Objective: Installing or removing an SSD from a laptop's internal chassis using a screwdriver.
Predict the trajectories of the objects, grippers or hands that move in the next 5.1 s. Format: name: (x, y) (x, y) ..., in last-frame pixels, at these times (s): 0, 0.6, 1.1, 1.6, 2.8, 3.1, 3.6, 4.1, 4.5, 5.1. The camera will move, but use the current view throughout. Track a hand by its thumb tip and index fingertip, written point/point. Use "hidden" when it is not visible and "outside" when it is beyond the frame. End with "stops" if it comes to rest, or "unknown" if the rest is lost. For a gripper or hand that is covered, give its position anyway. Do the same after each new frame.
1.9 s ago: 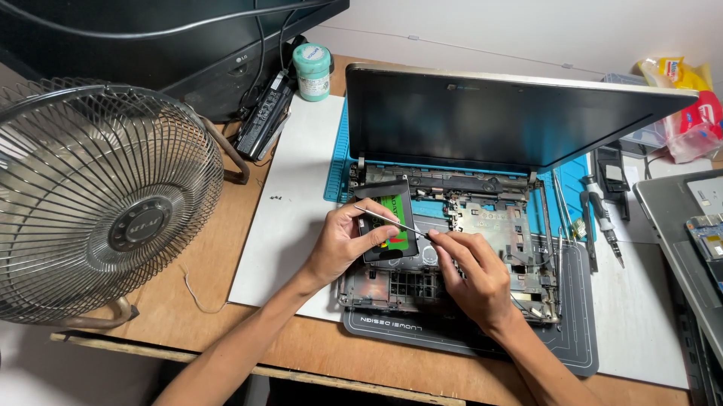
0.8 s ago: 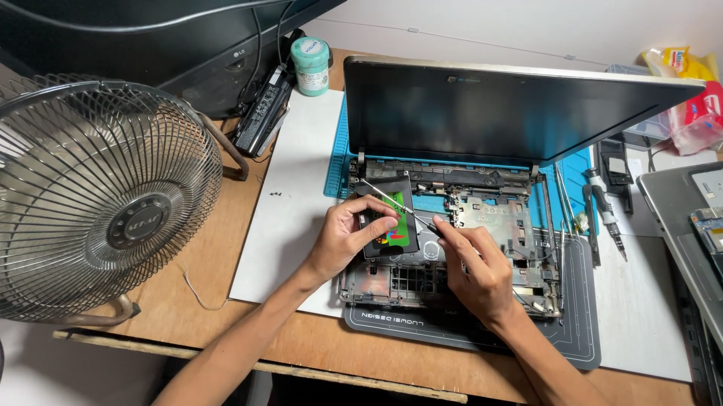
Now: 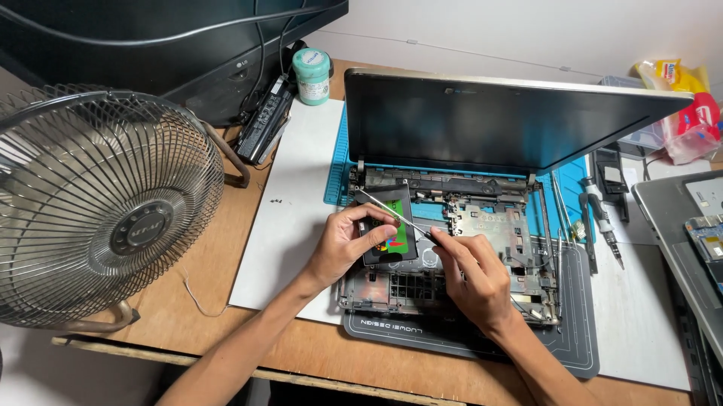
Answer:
black SSD with green label in a caddy: (386, 224) (385, 224) (385, 224) (386, 225) (362, 203) (358, 202) (358, 202) (358, 204) (357, 203) (348, 193)
long screwdriver with black handle and blue cap: (425, 233) (423, 237) (422, 235) (423, 236) (433, 231) (431, 232) (438, 227) (443, 223) (443, 223) (466, 214)
left hand: (398, 230)/(398, 224) (400, 231)/(398, 226) (400, 231)/(397, 228) (399, 233)/(398, 233) (369, 205)/(366, 200) (368, 205)/(361, 200) (373, 212)/(366, 207) (373, 210)/(367, 207) (376, 215)/(369, 211) (356, 197)/(347, 178)
right hand: (439, 244)/(431, 229) (439, 244)/(428, 236) (440, 242)/(429, 233) (439, 243)/(429, 233) (447, 239)/(438, 228) (446, 237)/(436, 228) (461, 231)/(445, 225) (467, 228)/(450, 222) (469, 228)/(450, 221) (487, 221)/(482, 205)

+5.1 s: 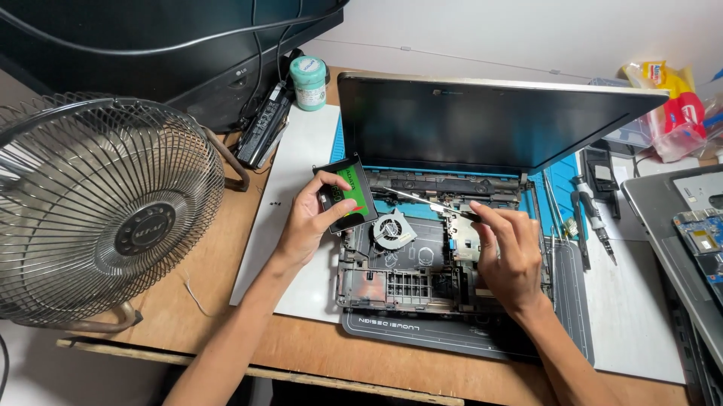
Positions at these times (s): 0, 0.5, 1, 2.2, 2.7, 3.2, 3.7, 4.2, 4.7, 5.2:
black SSD with green label in a caddy: (345, 194) (343, 187) (330, 181) (332, 185) (330, 186) (328, 188) (332, 196) (348, 199) (355, 205) (360, 208)
long screwdriver with black handle and blue cap: (459, 212) (467, 210) (472, 195) (472, 223) (470, 224) (473, 223) (472, 224) (482, 223) (473, 225) (475, 226)
left hand: (353, 197)/(344, 179) (345, 191)/(339, 165) (346, 195)/(333, 168) (349, 200)/(338, 176) (347, 201)/(337, 176) (344, 208)/(337, 185) (346, 219)/(341, 190) (367, 219)/(368, 193) (372, 226)/(374, 196) (377, 228)/(380, 201)
right hand: (479, 219)/(474, 203) (482, 224)/(480, 207) (505, 215)/(518, 195) (515, 209)/(523, 191) (514, 210)/(522, 193) (515, 211)/(523, 194) (514, 211)/(526, 192) (520, 221)/(572, 221) (513, 226)/(559, 225) (526, 221)/(560, 223)

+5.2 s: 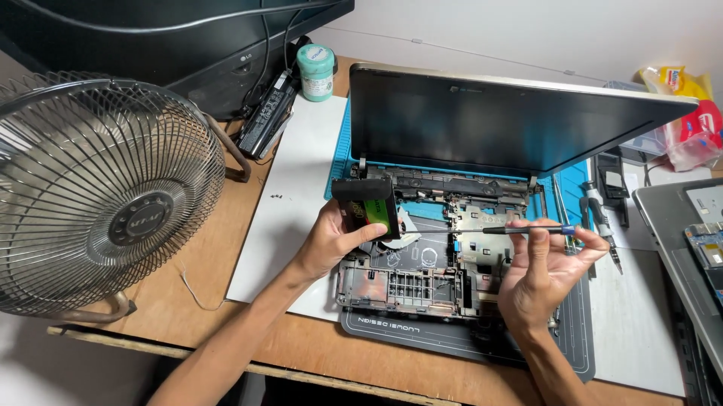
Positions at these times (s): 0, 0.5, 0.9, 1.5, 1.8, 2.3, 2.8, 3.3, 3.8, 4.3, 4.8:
black SSD with green label in a caddy: (367, 208) (369, 207) (368, 207) (374, 199) (390, 186) (418, 226) (422, 234) (419, 233) (419, 231) (416, 228) (423, 238)
long screwdriver with black handle and blue cap: (485, 230) (485, 230) (484, 226) (488, 219) (503, 214) (488, 233) (475, 233) (469, 230) (469, 230) (469, 227) (461, 243)
left hand: (384, 228)/(388, 201) (385, 229)/(388, 200) (385, 230)/(390, 206) (393, 224)/(384, 186) (404, 209)/(395, 170) (417, 226)/(437, 207) (428, 236)/(441, 242) (429, 245)/(429, 243) (426, 235)/(432, 238) (428, 237)/(433, 230) (431, 243)/(438, 242)
right hand: (538, 229)/(573, 232) (542, 228)/(574, 233) (543, 230)/(573, 225) (539, 220)/(576, 218) (551, 215)/(587, 213) (525, 215)/(553, 199) (514, 218)/(519, 197) (505, 223)/(514, 203) (505, 224)/(514, 204) (506, 223)/(516, 204) (497, 227)/(504, 211)

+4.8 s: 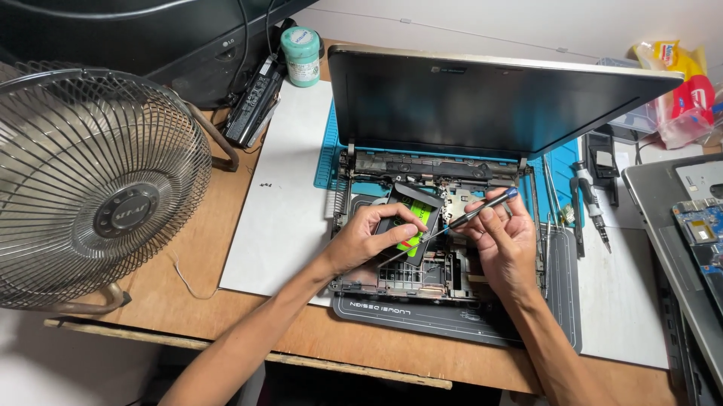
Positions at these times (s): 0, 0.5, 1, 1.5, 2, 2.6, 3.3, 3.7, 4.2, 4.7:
black SSD with green label in a caddy: (410, 223) (416, 232) (415, 237) (404, 217) (387, 201) (384, 198) (382, 194) (384, 191) (382, 183) (394, 180)
long screwdriver with black handle and blue cap: (450, 227) (446, 237) (454, 245) (493, 211) (485, 201) (483, 200) (489, 192) (485, 197) stops
left hand: (418, 228)/(425, 226) (425, 247)/(427, 247) (423, 247)/(424, 249) (413, 227)/(416, 222) (405, 205)/(404, 203) (403, 203)/(402, 201) (386, 195)/(373, 157) (388, 194)/(371, 176) (396, 209)/(378, 171) (384, 186)/(377, 178)
right hand: (485, 210)/(492, 194) (474, 214)/(477, 196) (475, 216)/(474, 197) (536, 198)/(541, 182) (535, 200)/(546, 191) (532, 199)/(542, 193) (535, 191)/(537, 186) (531, 191)/(530, 185) stops

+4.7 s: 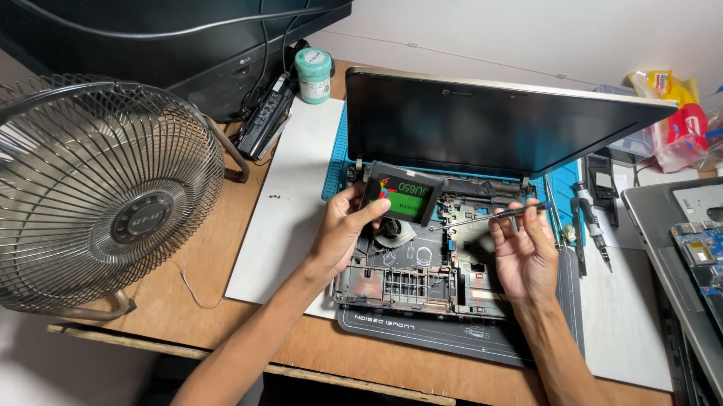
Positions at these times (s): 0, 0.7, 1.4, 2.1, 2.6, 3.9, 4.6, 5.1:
black SSD with green label in a caddy: (402, 194) (383, 200) (387, 202) (373, 181) (405, 139) (399, 107) (400, 93) (405, 97)
long screwdriver with black handle and blue cap: (488, 218) (513, 225) (504, 228) (480, 207) (519, 189) (535, 164) (551, 165) (557, 164)
left hand: (393, 200)/(385, 192) (393, 210)/(383, 179) (398, 214)/(369, 168) (383, 199)/(378, 156) (412, 168)/(412, 135) (410, 134)/(424, 114) (418, 113)/(416, 74) (423, 116)/(419, 77)
right hand: (534, 211)/(531, 201) (555, 225)/(607, 227) (543, 228)/(594, 228) (510, 211)/(504, 202) (568, 201)/(537, 195) (561, 183)/(562, 171) (563, 186)/(589, 160) (569, 176)/(585, 160)

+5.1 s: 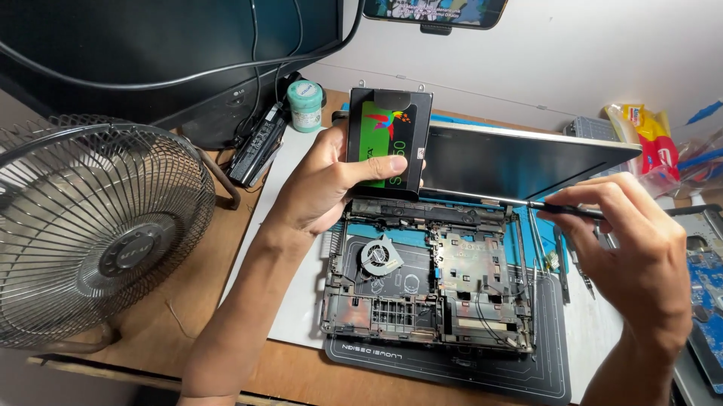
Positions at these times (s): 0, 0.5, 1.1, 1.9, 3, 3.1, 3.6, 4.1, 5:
black SSD with green label in a caddy: (387, 143) (388, 142) (397, 145) (400, 145) (409, 152) (408, 152) (405, 147) (409, 154) (435, 188)
long screwdriver with black handle and blue cap: (531, 204) (528, 204) (529, 203) (529, 205) (548, 214) (552, 219) (547, 217) (554, 217) (546, 229)
left hand: (403, 162)/(401, 124) (404, 159)/(402, 125) (412, 164)/(411, 136) (415, 164)/(415, 134) (422, 174)/(427, 131) (420, 173)/(423, 127) (419, 167)/(421, 123) (423, 174)/(426, 131) (440, 209)/(447, 137)
right hand: (542, 216)/(556, 201) (537, 218)/(551, 204) (544, 214)/(546, 202) (536, 222)/(542, 203) (554, 221)/(550, 206) (552, 229)/(560, 207) (549, 230)/(554, 209) (560, 217)/(561, 211) (570, 230)/(592, 180)

